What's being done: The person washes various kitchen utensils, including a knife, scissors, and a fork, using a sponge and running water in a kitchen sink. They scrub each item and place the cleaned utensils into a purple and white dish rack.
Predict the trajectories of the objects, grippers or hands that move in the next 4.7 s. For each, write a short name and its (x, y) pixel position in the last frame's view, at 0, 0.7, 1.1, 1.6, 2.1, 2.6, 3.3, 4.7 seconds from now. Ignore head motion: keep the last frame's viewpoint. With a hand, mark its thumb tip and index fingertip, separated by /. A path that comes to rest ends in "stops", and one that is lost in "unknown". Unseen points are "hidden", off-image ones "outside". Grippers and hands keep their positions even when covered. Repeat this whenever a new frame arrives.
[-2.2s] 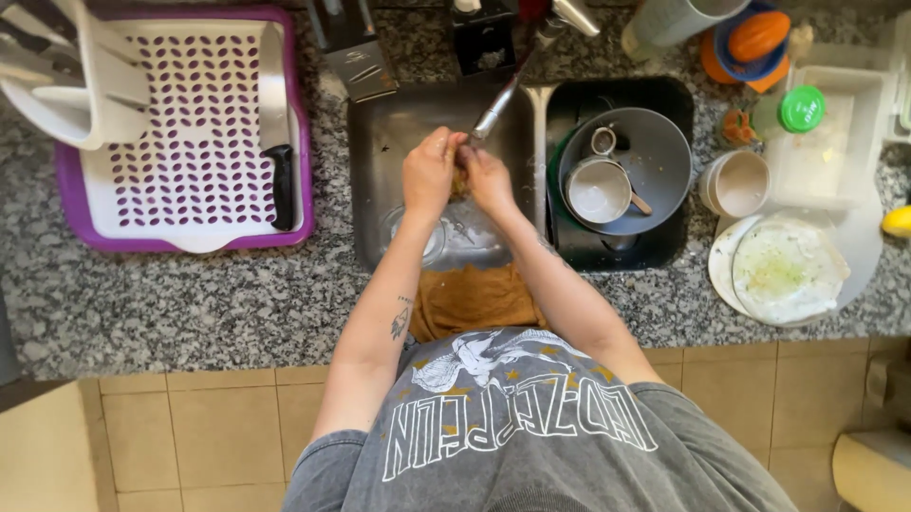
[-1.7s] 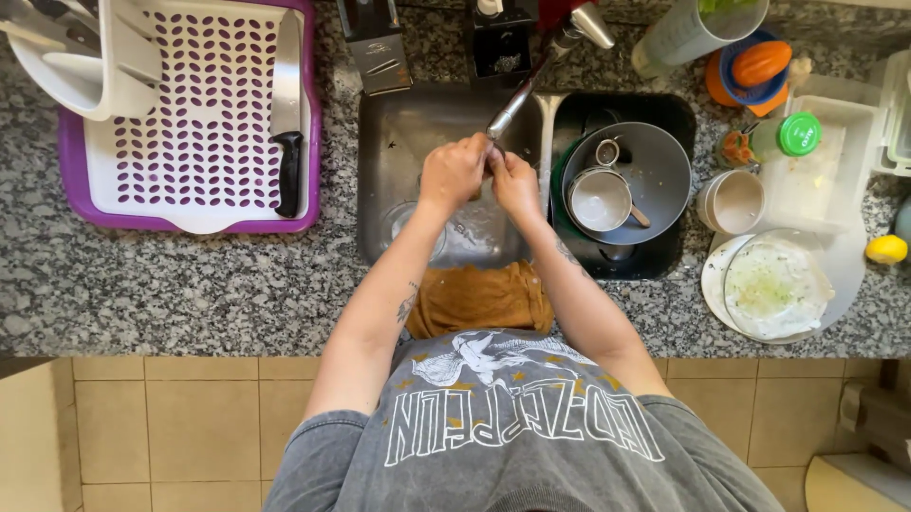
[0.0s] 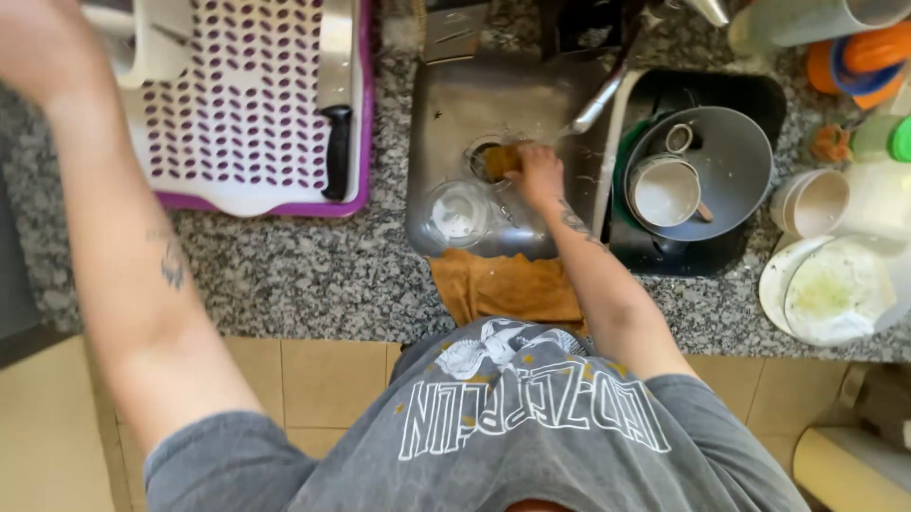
yellow sponge: (498, 161) (646, 52) (561, 16) (619, 109) (531, 115) (559, 122) hidden hidden
metal scissors: (501, 222) (501, 222) (501, 222) (501, 222) (501, 222) (514, 144) (530, 150) (543, 181)
left hand: outside outside outside (490, 137)/(521, 111) (483, 219)/(484, 201) (505, 164)/(511, 147) (530, 163)/(534, 152) (549, 104)/(561, 101)
right hand: (507, 175)/(519, 150) (692, 48)/(698, 49) outside (651, 108)/(649, 104) (560, 91)/(545, 100) (571, 108)/(583, 101) (537, 124)/(556, 109) (550, 104)/(548, 103)

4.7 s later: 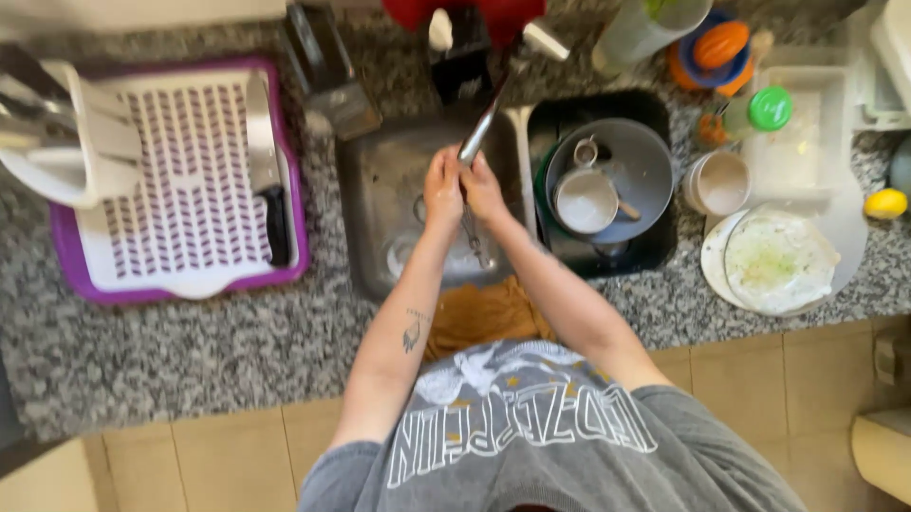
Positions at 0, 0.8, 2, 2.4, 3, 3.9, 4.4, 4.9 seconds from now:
yellow sponge: hidden hidden (483, 186) (483, 186) (483, 186) (474, 182) (468, 179) (471, 134)
wooden-handled fork: (628, 209) (628, 209) (628, 209) hidden hidden (440, 176) (416, 195) (415, 189)
dark-handled spoon: hidden hidden hidden hidden (630, 153) (460, 195) (466, 207) (458, 219)
left hand: (451, 155)/(463, 150) (458, 168)/(461, 156) (24, 116)/(28, 108) (208, 201)/(178, 192) (417, 262)/(413, 245) (441, 185)/(433, 191) (460, 197)/(465, 214) (413, 187)/(404, 199)
right hand: (457, 154)/(456, 153) (458, 166)/(462, 163) (507, 241)/(506, 238) (623, 201)/(623, 170) (650, 165)/(656, 157) (477, 193)/(472, 182) (475, 154)/(464, 164) (461, 114)/(467, 120)

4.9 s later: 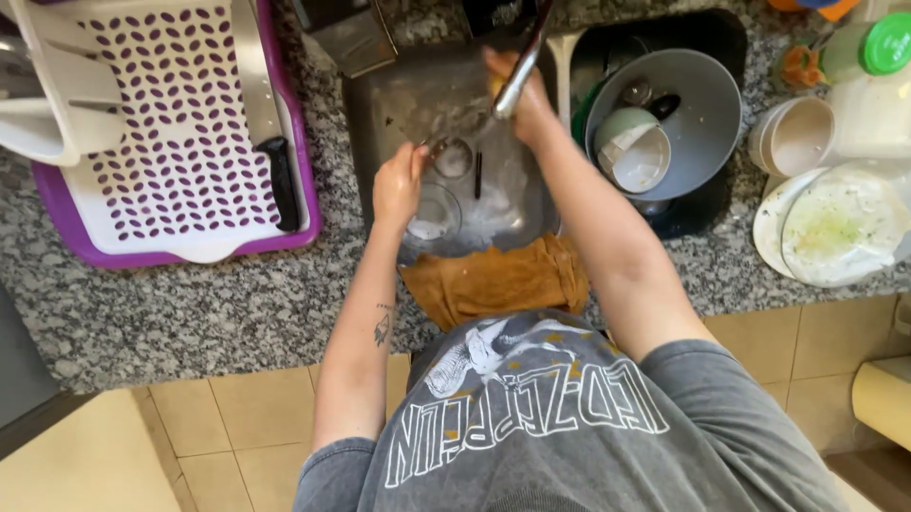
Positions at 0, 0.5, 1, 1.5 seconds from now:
yellow sponge: (498, 82) (502, 159) (481, 123) hidden
wooden-handled fork: (431, 149) (443, 144) (476, 173) (469, 184)
left hand: (429, 148)/(419, 161) (448, 158)/(440, 145) (473, 200)/(474, 168) (473, 208)/(471, 174)
right hand: (486, 56)/(493, 63) (511, 139)/(499, 139) (481, 103)/(487, 89) (480, 91)/(476, 98)

